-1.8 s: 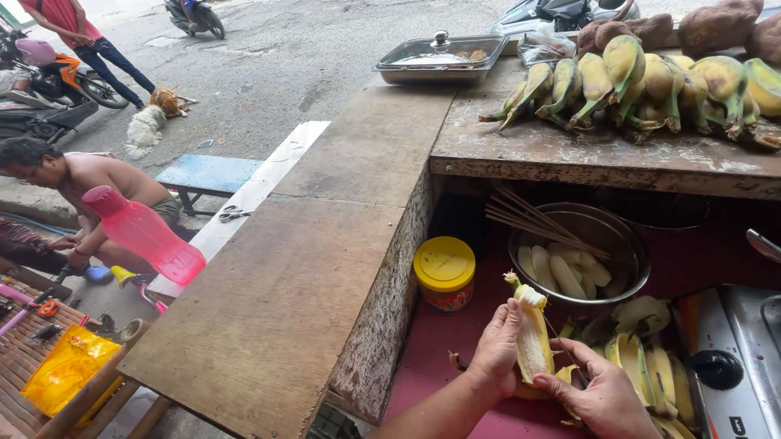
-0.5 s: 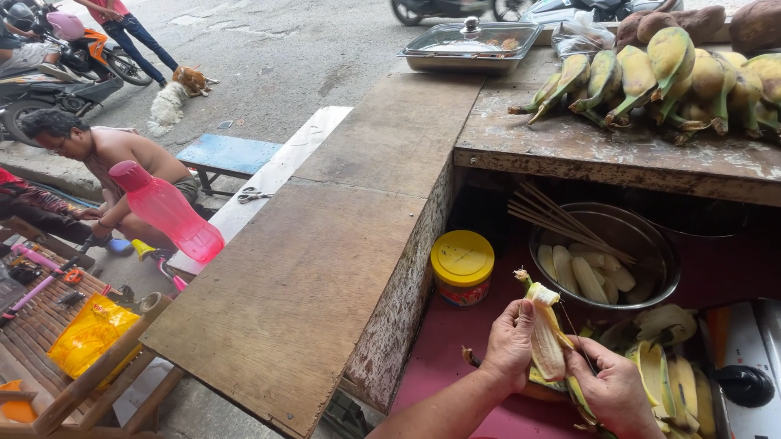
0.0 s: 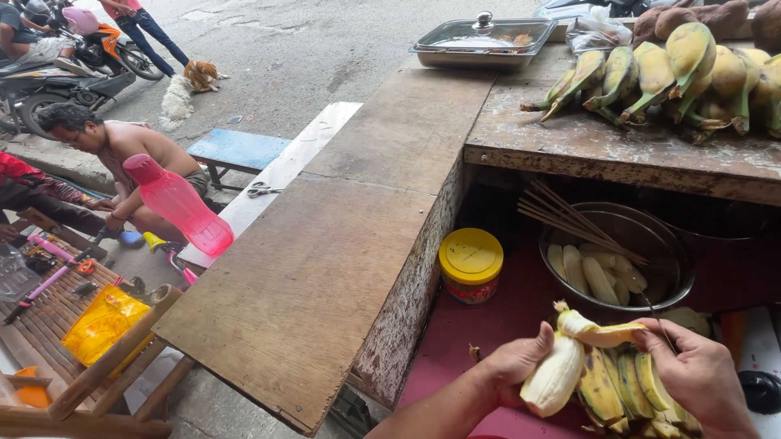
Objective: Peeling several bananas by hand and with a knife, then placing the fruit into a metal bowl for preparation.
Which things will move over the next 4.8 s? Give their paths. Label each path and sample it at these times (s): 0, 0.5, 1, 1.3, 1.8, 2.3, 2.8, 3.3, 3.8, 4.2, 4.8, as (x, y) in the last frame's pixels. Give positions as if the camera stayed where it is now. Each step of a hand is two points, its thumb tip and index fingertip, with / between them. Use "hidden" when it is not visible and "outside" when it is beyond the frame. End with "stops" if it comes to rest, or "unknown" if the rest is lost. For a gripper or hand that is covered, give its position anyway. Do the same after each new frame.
small knife with black handle: (665, 335) (601, 332) (584, 364) (589, 372) (573, 364) (591, 365) (675, 361) (621, 348) (640, 360) (699, 366) (714, 366)
short yellow banana: (555, 372) (553, 363) (543, 348) (542, 345) (541, 347) (543, 350) (558, 368) (563, 371) (574, 366) (543, 328) (573, 272)
yellow banana peel with green stem: hidden hidden hidden hidden hidden hidden hidden hidden hidden (614, 379) (650, 383)
left hand: (546, 322)/(581, 348) (576, 346)/(566, 335) (554, 315)/(555, 333) (549, 311)/(553, 331) (552, 315)/(550, 334) (555, 321)/(552, 331) (568, 380)/(582, 367) (570, 376)/(571, 365) (580, 379)/(587, 348) (541, 316)/(553, 307) (557, 255)/(567, 258)
right hand: (638, 336)/(635, 322) (575, 373)/(578, 336) (576, 387)/(574, 349) (564, 389)/(567, 348) (571, 387)/(572, 354) (576, 366)/(570, 359) (646, 355)/(642, 346) (594, 349)/(615, 385) (609, 350)/(609, 370) (662, 359)/(640, 358) (700, 382)/(729, 366)

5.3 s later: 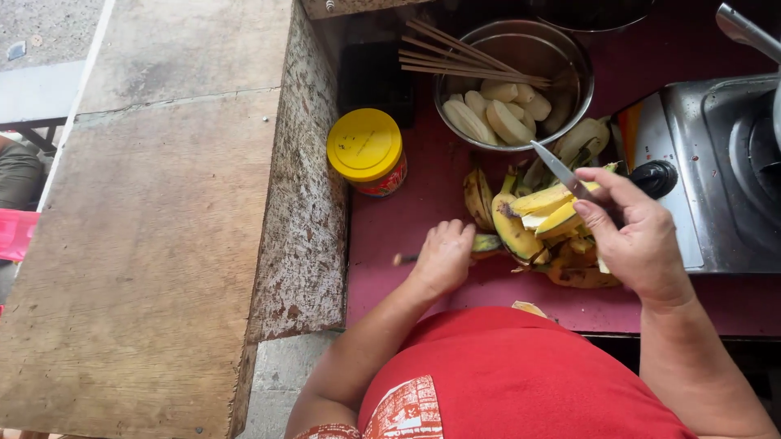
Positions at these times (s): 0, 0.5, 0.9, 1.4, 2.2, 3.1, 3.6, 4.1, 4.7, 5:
small knife with black handle: (578, 189) (505, 217) (508, 213) (507, 206) hidden hidden (507, 220) (505, 213) (502, 203) (509, 219)
yellow-green banana with dark stem: (473, 246) (476, 201) (488, 198) (490, 195) (463, 207) (445, 217) (458, 202) (457, 216) (465, 218) (458, 207)
yellow banana peel with green stem: (555, 210) (585, 204) stops
left hand: (472, 262)/(465, 239) (471, 221)/(466, 179) (484, 211)/(477, 172) (477, 210)/(473, 178) (444, 175)/(449, 185) (436, 200)/(463, 190) (437, 168)/(451, 170) (433, 175)/(463, 189) (479, 201)/(470, 200) (461, 180)/(459, 190)
right hand: (579, 207)/(578, 178) (514, 234)/(508, 192) (514, 233)/(511, 187) (516, 219)/(508, 188) (493, 229)/(486, 202) (562, 181)/(581, 132) (477, 243)/(478, 216) (521, 193)/(515, 183) (479, 244)/(483, 204) (480, 241)/(479, 217)

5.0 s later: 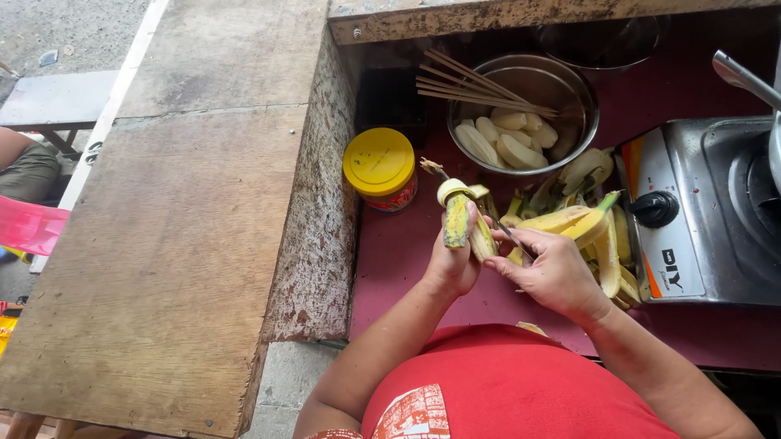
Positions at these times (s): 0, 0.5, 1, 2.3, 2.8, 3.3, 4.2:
small knife with black handle: (517, 241) (539, 215) (563, 200) (688, 196) (590, 197) (517, 199) (380, 158)
yellow-green banana with dark stem: (469, 227) (473, 241) (502, 241) (475, 193) (510, 142) stops
yellow banana peel with green stem: (576, 224) (576, 224) (576, 224) (576, 224) (576, 224) (576, 224) (583, 244)
banana peel with curled strip: hidden hidden hidden (581, 251) (495, 204) stops
pile of banana peels: (580, 248) (580, 248) (580, 248) (580, 248) (580, 248) (580, 248) (586, 274)
left hand: (472, 202)/(469, 212) (509, 235)/(495, 221) (504, 263)/(501, 220) (458, 154)/(482, 166) (452, 171)/(438, 147) (508, 259)/(505, 231) (494, 229)/(463, 189)
right hand: (489, 261)/(488, 238) (529, 222)/(533, 230) (524, 223)/(532, 233) (624, 212)/(605, 217) (585, 192)/(612, 182) (507, 204)/(508, 169) (563, 271)/(626, 210)

